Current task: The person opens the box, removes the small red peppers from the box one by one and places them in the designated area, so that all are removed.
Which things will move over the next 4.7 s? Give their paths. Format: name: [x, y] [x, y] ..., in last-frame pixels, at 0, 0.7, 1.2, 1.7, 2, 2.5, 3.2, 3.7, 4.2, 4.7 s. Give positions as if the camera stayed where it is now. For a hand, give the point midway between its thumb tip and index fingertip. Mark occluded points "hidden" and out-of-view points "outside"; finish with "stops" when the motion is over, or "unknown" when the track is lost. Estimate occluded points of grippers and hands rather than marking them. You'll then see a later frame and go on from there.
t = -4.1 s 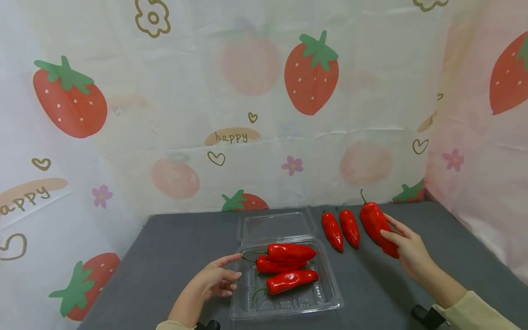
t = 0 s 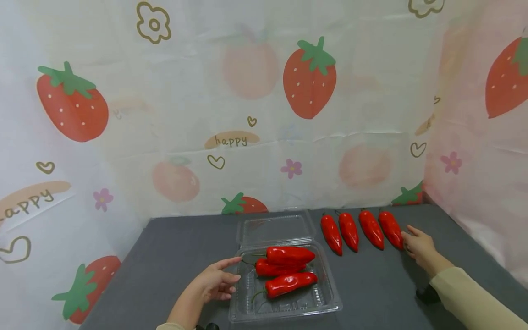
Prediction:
right hand: [393, 223] [382, 222] [367, 222] [345, 230] [332, 236] [315, 240] [292, 242] [283, 245] [277, 252] [274, 253]

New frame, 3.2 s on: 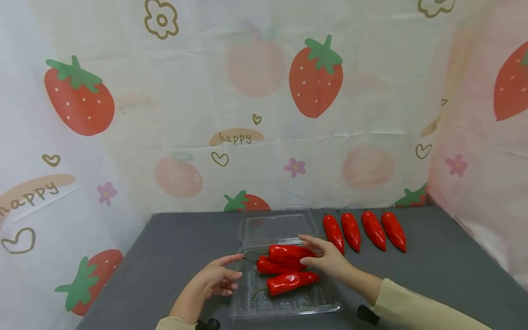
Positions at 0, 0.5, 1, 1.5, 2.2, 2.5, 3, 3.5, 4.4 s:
red pepper: [292, 254] [290, 254] [289, 260] [286, 260] [291, 253] [298, 249] [307, 246] [319, 243] [341, 249]
right hand: [294, 241] [285, 244] [278, 251] [276, 252] [282, 244] [288, 240] [298, 234] [309, 229] [330, 234]

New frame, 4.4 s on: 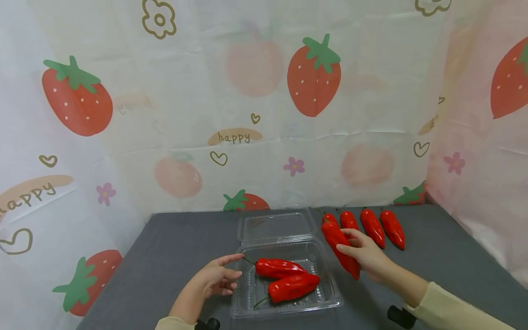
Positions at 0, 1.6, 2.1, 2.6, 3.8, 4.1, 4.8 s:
red pepper: [340, 247] [360, 287] stops
right hand: [329, 233] [345, 267] [345, 270] [346, 270] [331, 241] [318, 241] [291, 260]

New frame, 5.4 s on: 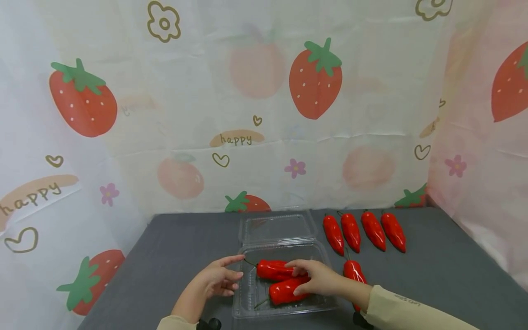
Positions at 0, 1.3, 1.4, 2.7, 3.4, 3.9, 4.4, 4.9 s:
red pepper: [290, 291] [291, 294] [291, 294] [301, 269] [319, 263] [331, 261] [347, 259] [368, 265]
right hand: [284, 271] [283, 284] [284, 285] [293, 255] [310, 247] [322, 244] [338, 245] [356, 247]

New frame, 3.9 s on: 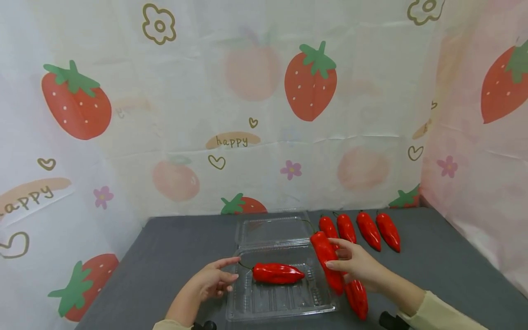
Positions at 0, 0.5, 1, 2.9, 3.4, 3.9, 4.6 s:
red pepper: [328, 261] [343, 259] [363, 264] [381, 285] stops
right hand: [319, 245] [334, 246] [352, 248] [365, 268] [369, 264] [372, 252] [348, 244]

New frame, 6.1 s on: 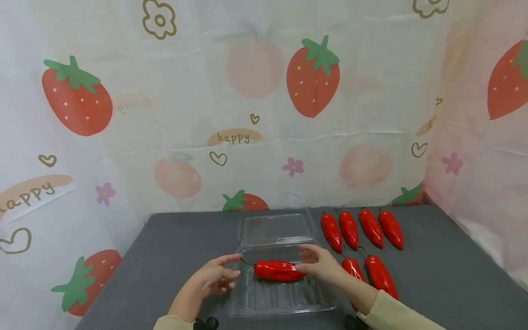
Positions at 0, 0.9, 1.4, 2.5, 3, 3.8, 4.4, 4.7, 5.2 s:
red pepper: [279, 270] [278, 271] [278, 278] [289, 259] [312, 252] [345, 247] [369, 248] [378, 249] [391, 251]
left hand: [239, 258] [239, 257] [239, 257] [239, 257] [234, 259] [232, 265] stops
right hand: [291, 251] [279, 262] [280, 270] [287, 251] [305, 246] [335, 237] [358, 235] [367, 236] [379, 238]

